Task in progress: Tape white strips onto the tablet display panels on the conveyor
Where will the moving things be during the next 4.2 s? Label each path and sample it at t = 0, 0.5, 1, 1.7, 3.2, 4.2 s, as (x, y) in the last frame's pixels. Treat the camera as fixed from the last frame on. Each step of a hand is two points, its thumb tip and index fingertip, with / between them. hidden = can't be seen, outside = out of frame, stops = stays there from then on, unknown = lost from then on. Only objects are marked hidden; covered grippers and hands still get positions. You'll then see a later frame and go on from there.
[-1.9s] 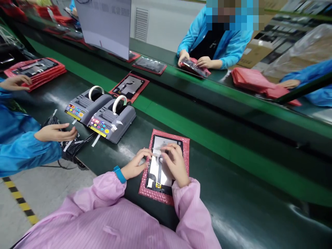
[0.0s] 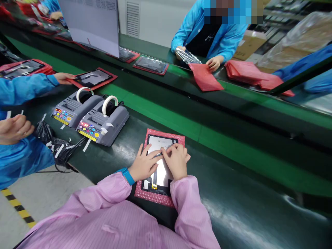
tablet display panel: (160, 165) (160, 165) (160, 165) (160, 165) (152, 166) (196, 111)
red bubble-wrap sleeve: (161, 167) (161, 167) (161, 167) (161, 167) (152, 170) (197, 115)
white tape strip: (87, 145) (87, 145) (87, 145) (88, 144) hidden (147, 124)
left hand: (157, 165)/(165, 156) (157, 165)/(164, 157) (139, 148)/(140, 143) (89, 147)/(91, 147) (146, 173)/(152, 158) (152, 142)/(152, 129)
right hand: (163, 148)/(168, 153) (181, 159)/(183, 161) (174, 174)/(177, 172) unknown

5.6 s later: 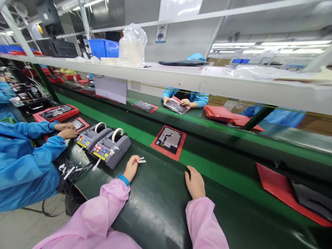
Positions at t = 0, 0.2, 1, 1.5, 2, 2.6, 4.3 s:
tablet display panel: (315, 201) (315, 201) (315, 201) (315, 201) (315, 201) (282, 185) (170, 206)
red bubble-wrap sleeve: (290, 192) (290, 192) (290, 192) (290, 192) (290, 192) (252, 174) (158, 170)
white tape strip: (141, 158) (141, 160) (143, 152) (139, 149) (139, 148) (141, 150) hidden
white tape strip: (142, 162) (142, 165) (143, 156) (142, 153) (142, 153) (144, 155) hidden
left hand: (139, 162)/(139, 163) (140, 163)/(138, 165) (139, 167)/(140, 157) (139, 165)/(137, 154) (140, 163)/(138, 154) (141, 162)/(139, 155) (154, 179)/(154, 167)
right hand: (187, 172)/(187, 167) (187, 172)/(188, 167) (187, 172)/(188, 167) (187, 172)/(187, 167) (226, 181)/(227, 174) (277, 199)/(269, 193) (187, 208)/(185, 206)

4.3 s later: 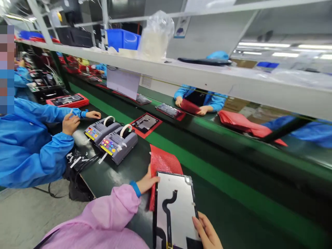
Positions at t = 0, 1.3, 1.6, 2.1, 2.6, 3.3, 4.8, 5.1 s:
tablet display panel: (175, 213) (159, 192) (160, 192) stops
red bubble-wrap sleeve: (165, 173) (160, 196) stops
white tape strip: hidden hidden (143, 174) (150, 185) (152, 188) hidden hidden hidden
left hand: (160, 181)/(160, 168) (135, 204)/(147, 191) (138, 198)/(147, 181) (142, 193)/(150, 186) (145, 196)/(154, 187) (145, 184)/(151, 174) (156, 194)/(161, 188) (156, 194)/(162, 187)
right hand: (193, 218)/(190, 214) (162, 197)/(163, 187) (161, 182)/(160, 185) (151, 180)/(155, 188) (154, 177)/(158, 170) (167, 176)/(166, 180) (174, 181)/(181, 184) (180, 189)/(182, 189)

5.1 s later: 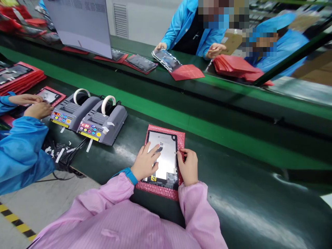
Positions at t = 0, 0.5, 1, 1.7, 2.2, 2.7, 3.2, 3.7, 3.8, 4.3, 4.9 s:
tablet display panel: (161, 160) (161, 160) (175, 122) (173, 106) stops
red bubble-wrap sleeve: (161, 163) (161, 164) (177, 123) (174, 109) stops
white tape strip: (89, 145) (89, 145) (89, 145) (89, 145) (90, 145) (48, 128) (115, 139) (174, 148) (185, 150) (183, 145) (189, 148)
white tape strip: hidden hidden hidden hidden hidden hidden hidden hidden (189, 158) (184, 155) (178, 151)
left hand: (157, 163)/(162, 155) (157, 160)/(161, 151) (142, 146)/(143, 139) (143, 148)/(145, 144) (90, 153)/(94, 149) (62, 132)/(56, 135) unknown
right hand: (180, 152)/(181, 151) (180, 166)/(180, 167) (189, 125)/(188, 122) (184, 135)/(184, 129) (185, 142)/(185, 134) (186, 145)/(185, 136) (186, 145)/(184, 137) (186, 144)/(187, 136) (187, 144)/(188, 136) (190, 145)/(190, 137) (192, 145)/(189, 138)

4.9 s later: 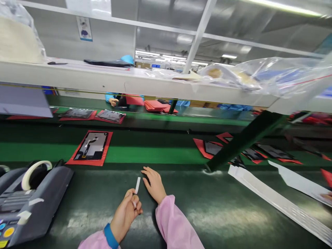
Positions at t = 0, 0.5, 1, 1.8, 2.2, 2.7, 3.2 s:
white tape strip: (137, 185) (127, 176) (118, 168) (125, 170) stops
white tape strip: (133, 192) (126, 191) (122, 180) (126, 183) (127, 183) (128, 184) (126, 183)
left hand: (133, 192)/(134, 193) (124, 187)/(125, 183) (122, 185)/(119, 175) (129, 190)/(123, 178) (129, 190)/(123, 178) (130, 189)/(123, 178) (127, 188)/(122, 178)
right hand: (145, 178)/(141, 172) (145, 179)/(142, 173) (135, 186)/(135, 183) (132, 191)/(130, 188) (132, 191)/(130, 188) (132, 191)/(131, 188) (131, 189)/(128, 189)

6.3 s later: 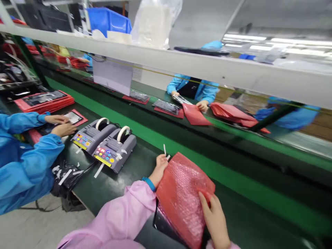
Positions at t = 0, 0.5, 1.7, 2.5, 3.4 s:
tablet display panel: (169, 223) hidden (181, 203) (257, 209) (194, 203)
red bubble-wrap sleeve: (184, 197) (189, 208) (242, 222) stops
white tape strip: (165, 149) (169, 148) (166, 160) (164, 159) (178, 177)
white tape strip: (168, 157) hidden hidden (166, 166) (174, 182)
left hand: (168, 160)/(165, 156) (170, 160)/(167, 155) (169, 177)/(165, 167) (170, 179)/(163, 167) (170, 192)/(173, 187)
right hand: (200, 195)/(199, 192) (203, 197)/(199, 193) (198, 231)/(201, 240) (255, 242)/(257, 228) (197, 219)/(211, 216)

